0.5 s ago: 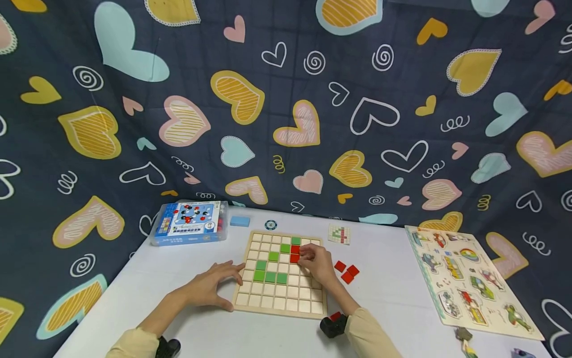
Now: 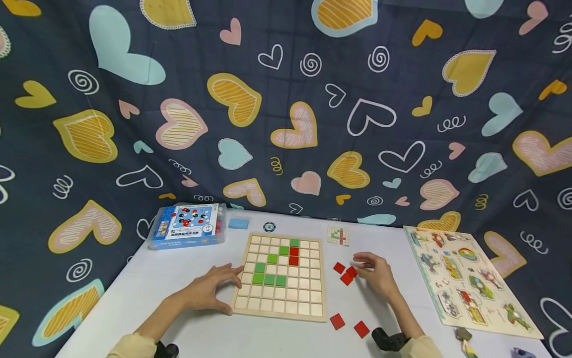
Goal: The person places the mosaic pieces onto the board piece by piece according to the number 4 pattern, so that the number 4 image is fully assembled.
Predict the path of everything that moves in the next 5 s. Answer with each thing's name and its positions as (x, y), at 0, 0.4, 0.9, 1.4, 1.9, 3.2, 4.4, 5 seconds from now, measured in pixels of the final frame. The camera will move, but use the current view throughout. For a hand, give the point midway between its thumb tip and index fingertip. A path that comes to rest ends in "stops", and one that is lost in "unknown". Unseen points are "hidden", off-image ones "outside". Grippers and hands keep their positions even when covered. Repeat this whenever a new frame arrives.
red square mosaic tile: (352, 271) (352, 271) (351, 268) (316, 271) (302, 269) (293, 270) stops
red square mosaic tile: (339, 267) (339, 267) (339, 267) (339, 267) (339, 267) (339, 266) (316, 279) (296, 281)
right hand: (350, 263) (351, 270) (352, 268) (316, 270) (301, 268) (337, 265) (316, 278) (296, 280)

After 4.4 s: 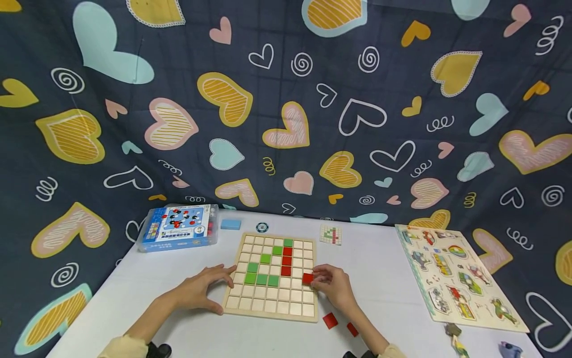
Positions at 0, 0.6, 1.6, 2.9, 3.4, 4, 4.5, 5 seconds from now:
red square mosaic tile: (308, 278) (289, 282) stops
red square mosaic tile: (338, 278) (338, 278) (338, 278) (290, 293) (284, 293) stops
red square mosaic tile: (353, 328) (353, 328) (353, 328) (353, 328) (353, 328) (354, 330) (356, 331) (344, 314)
right hand: (309, 278) (289, 280) (340, 277) (290, 292) (284, 292) (305, 293) (348, 330) (344, 313)

